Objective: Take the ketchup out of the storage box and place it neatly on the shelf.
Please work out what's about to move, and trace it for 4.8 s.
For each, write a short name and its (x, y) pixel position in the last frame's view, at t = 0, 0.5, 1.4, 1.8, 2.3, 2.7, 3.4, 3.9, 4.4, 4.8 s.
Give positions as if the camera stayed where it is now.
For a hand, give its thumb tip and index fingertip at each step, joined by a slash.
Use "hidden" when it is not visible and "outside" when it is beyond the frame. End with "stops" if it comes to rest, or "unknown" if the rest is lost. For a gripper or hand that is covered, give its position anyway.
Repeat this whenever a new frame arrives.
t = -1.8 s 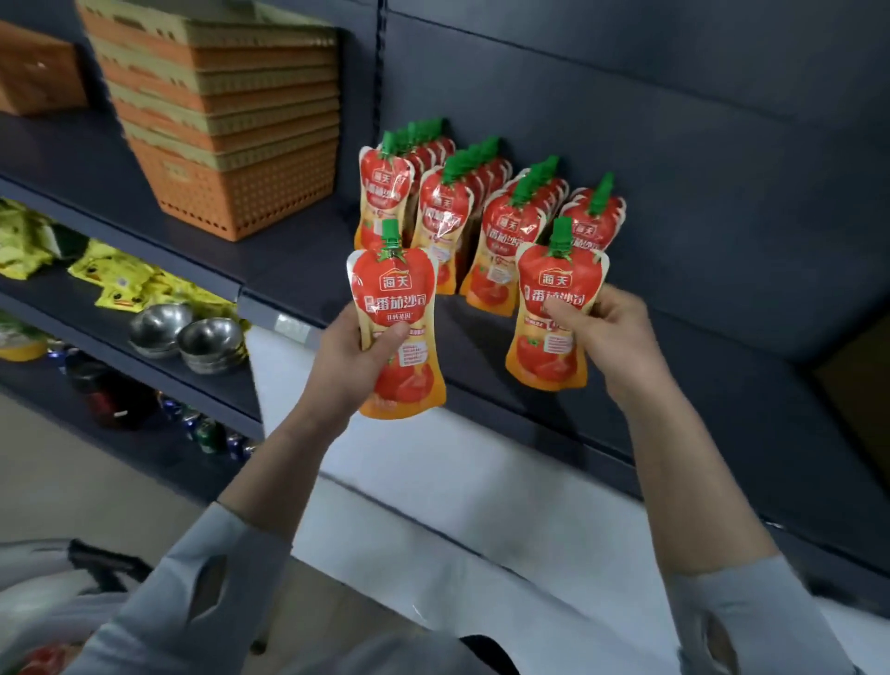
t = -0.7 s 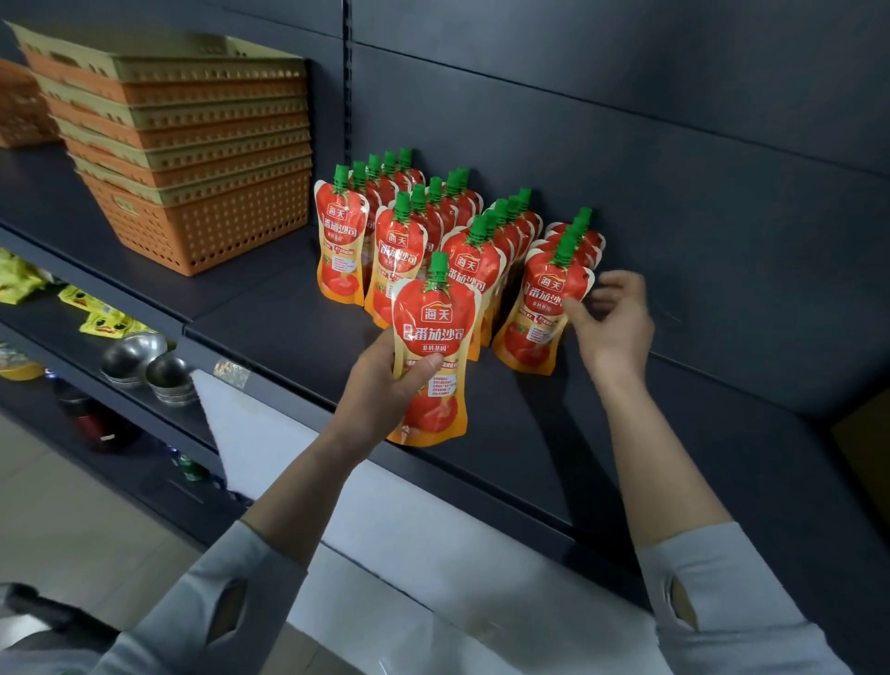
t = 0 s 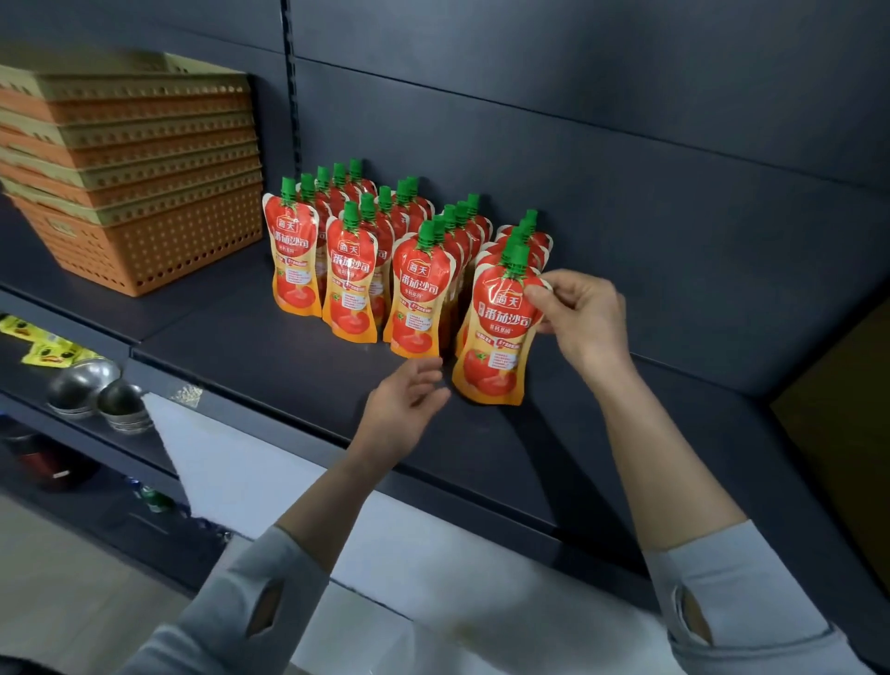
left hand: (447, 390)/(438, 362) (467, 396)/(460, 353) (374, 393)/(380, 361) (35, 580)/(50, 544) outside outside outside outside outside outside
right hand: (530, 284)/(525, 287) (513, 281)/(510, 282) (488, 337)/(501, 306) (173, 528)/(188, 503) outside outside outside outside outside outside

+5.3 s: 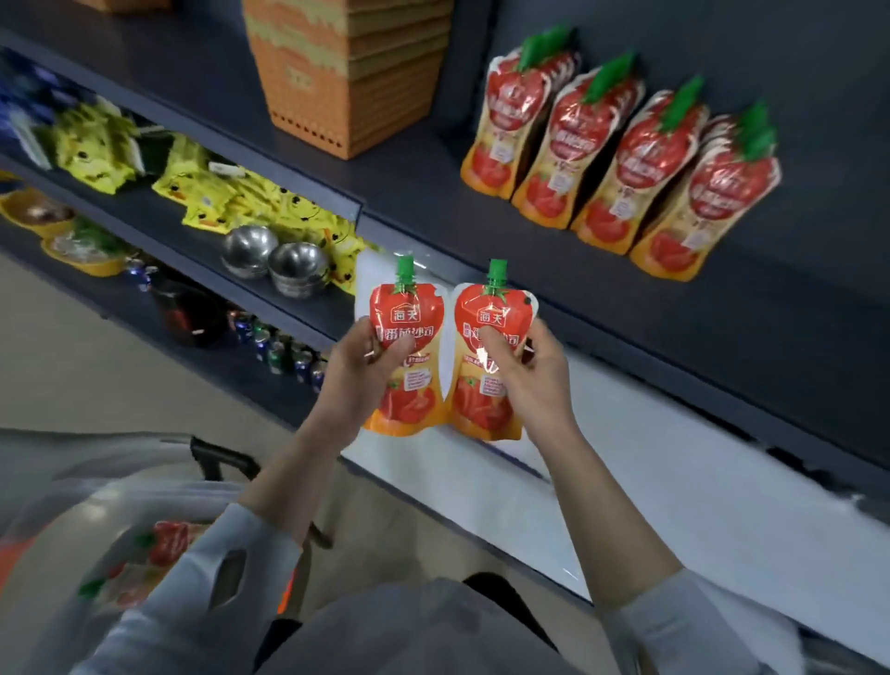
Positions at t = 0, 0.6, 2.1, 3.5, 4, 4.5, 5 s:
red ketchup pouch with green cap: (489, 356) (840, 270) outside outside hidden hidden hidden
red ketchup pouch with green cap: (405, 353) (708, 255) (773, 282) (763, 213) stops
left hand: (410, 339)/(404, 326) (732, 235)/(709, 214) (799, 269)/(798, 243) (746, 286)/(735, 240) (737, 297)/(745, 264) (417, 409)/(426, 384) (219, 603)/(180, 589)
right hand: (484, 327)/(490, 316) (845, 245)/(855, 236) (823, 239)/(805, 246) (811, 182)/(806, 174) (809, 256)/(815, 234) (516, 401)/(510, 383) (243, 552)/(242, 524)

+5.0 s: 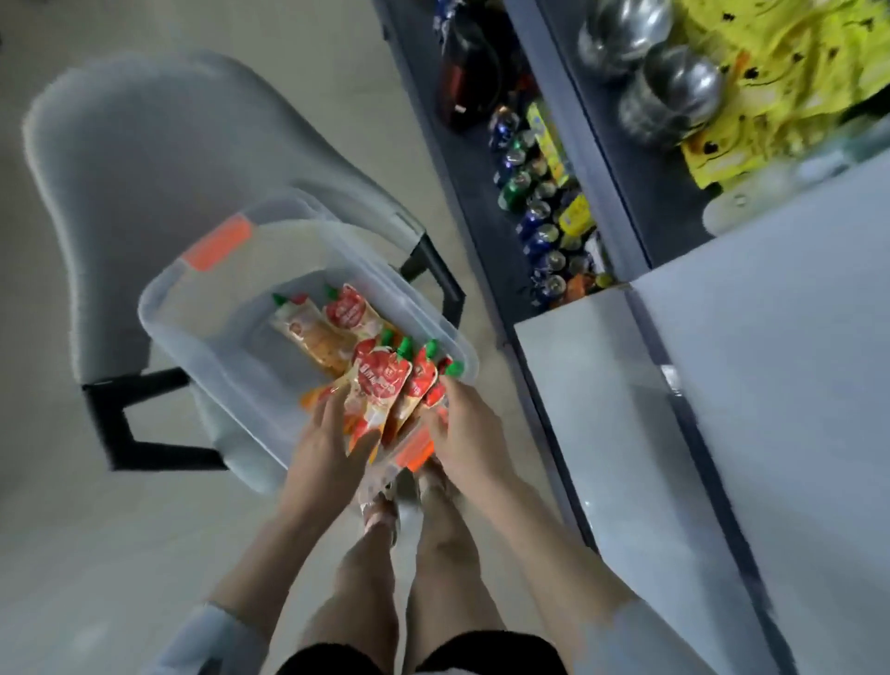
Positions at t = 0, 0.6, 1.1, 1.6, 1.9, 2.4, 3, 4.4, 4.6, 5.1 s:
red ketchup pouch with green cap: (413, 390) (384, 374) (379, 382) (385, 362) (417, 350) (709, 444) hidden outside outside hidden
red ketchup pouch with green cap: (373, 394) (366, 370) (343, 373) (338, 368) (341, 358) (540, 381) outside outside hidden hidden
left hand: (378, 433)/(352, 387) (364, 371)/(360, 362) (351, 373)/(313, 345) (339, 349)/(322, 347) (335, 340)/(329, 330) (560, 373)/(550, 353) unknown
right hand: (424, 406)/(434, 372) (392, 360)/(377, 317) (363, 373)/(379, 361) (368, 338)/(374, 333) (397, 338)/(406, 329) (702, 419)/(715, 394) unknown

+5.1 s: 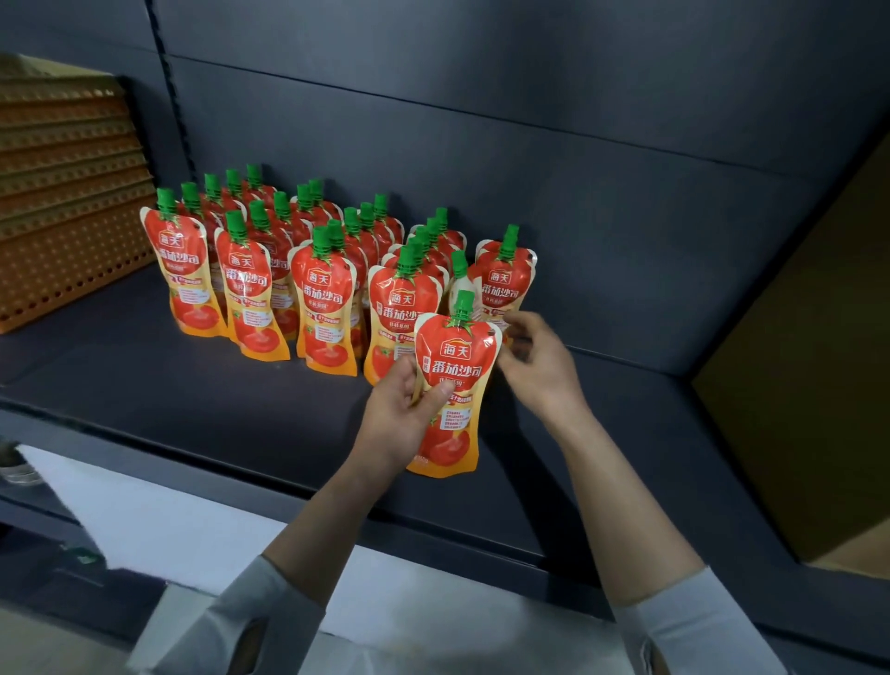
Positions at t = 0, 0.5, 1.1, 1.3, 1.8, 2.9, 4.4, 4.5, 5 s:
red ketchup pouch with green cap: (464, 295) (463, 314) (486, 318) (483, 316) (487, 289) hidden hidden hidden hidden
red ketchup pouch with green cap: (451, 391) (394, 382) (400, 376) (403, 377) (452, 380) (483, 330) hidden hidden hidden
left hand: (451, 381)/(444, 356) (392, 375)/(384, 351) (396, 368)/(385, 349) (401, 368)/(391, 352) (452, 371)/(447, 346) (469, 415)/(462, 368) outside outside outside
right hand: (485, 339)/(501, 311) (446, 360)/(471, 312) (473, 340)/(481, 320) (469, 341)/(476, 321) (468, 330)/(466, 327) (505, 298)/(509, 277) outside outside outside

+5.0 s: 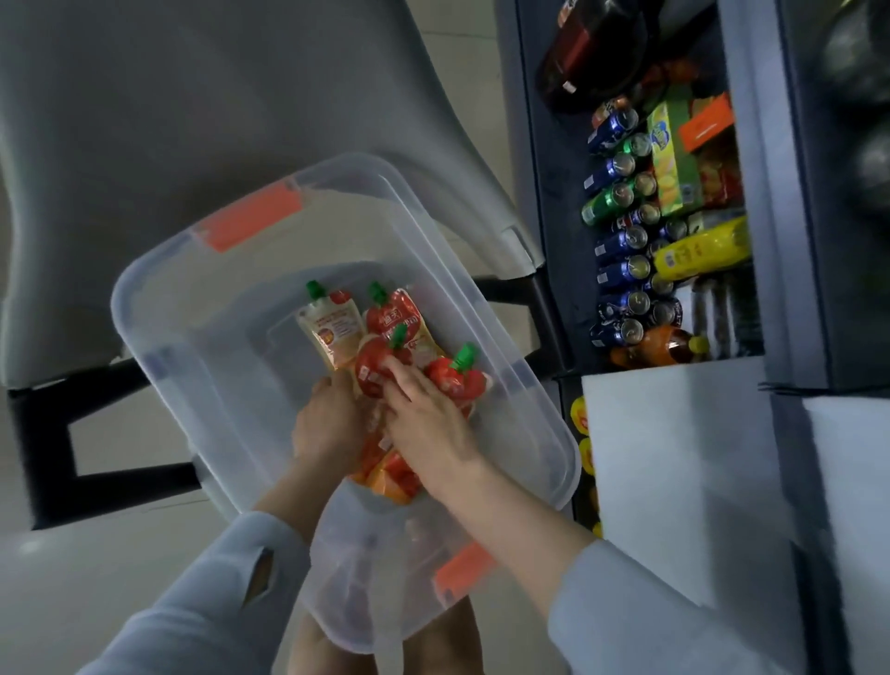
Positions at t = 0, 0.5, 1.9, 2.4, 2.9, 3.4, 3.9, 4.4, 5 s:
red ketchup pouch with green cap: (442, 397) (388, 372) hidden hidden hidden hidden hidden hidden hidden
red ketchup pouch with green cap: (373, 373) (347, 371) outside hidden hidden hidden hidden hidden hidden
left hand: (371, 399)/(352, 387) (359, 390)/(331, 383) unknown
right hand: (394, 421)/(385, 397) (380, 373)/(409, 354) unknown

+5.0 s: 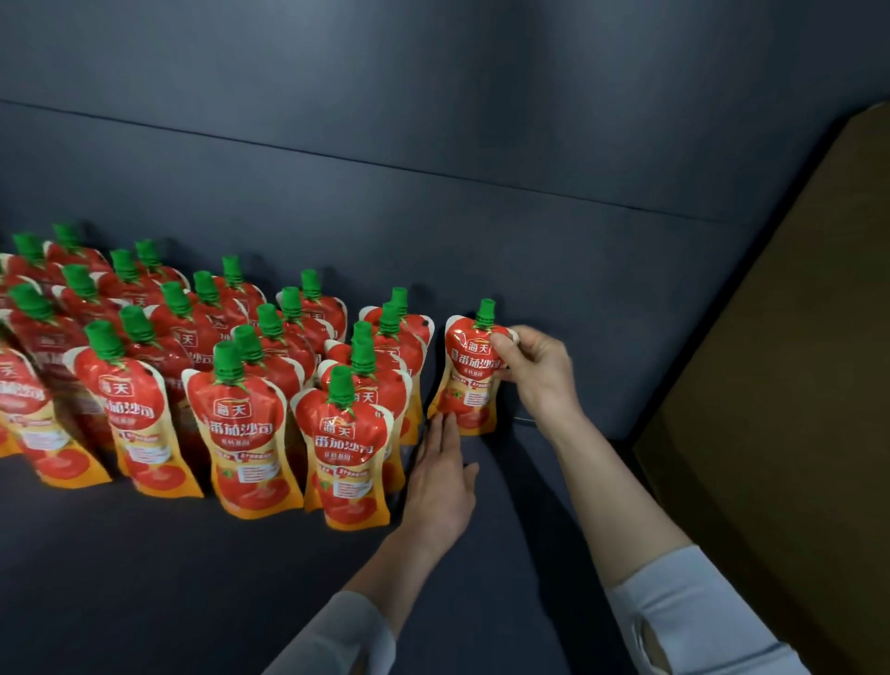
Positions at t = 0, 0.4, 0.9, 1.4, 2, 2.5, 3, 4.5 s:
left hand: (471, 458)/(444, 404) (471, 458)/(444, 404) (449, 545)/(452, 492) outside unknown
right hand: (494, 336)/(487, 342) (486, 337)/(483, 341) (476, 446)/(480, 419) outside outside outside outside outside

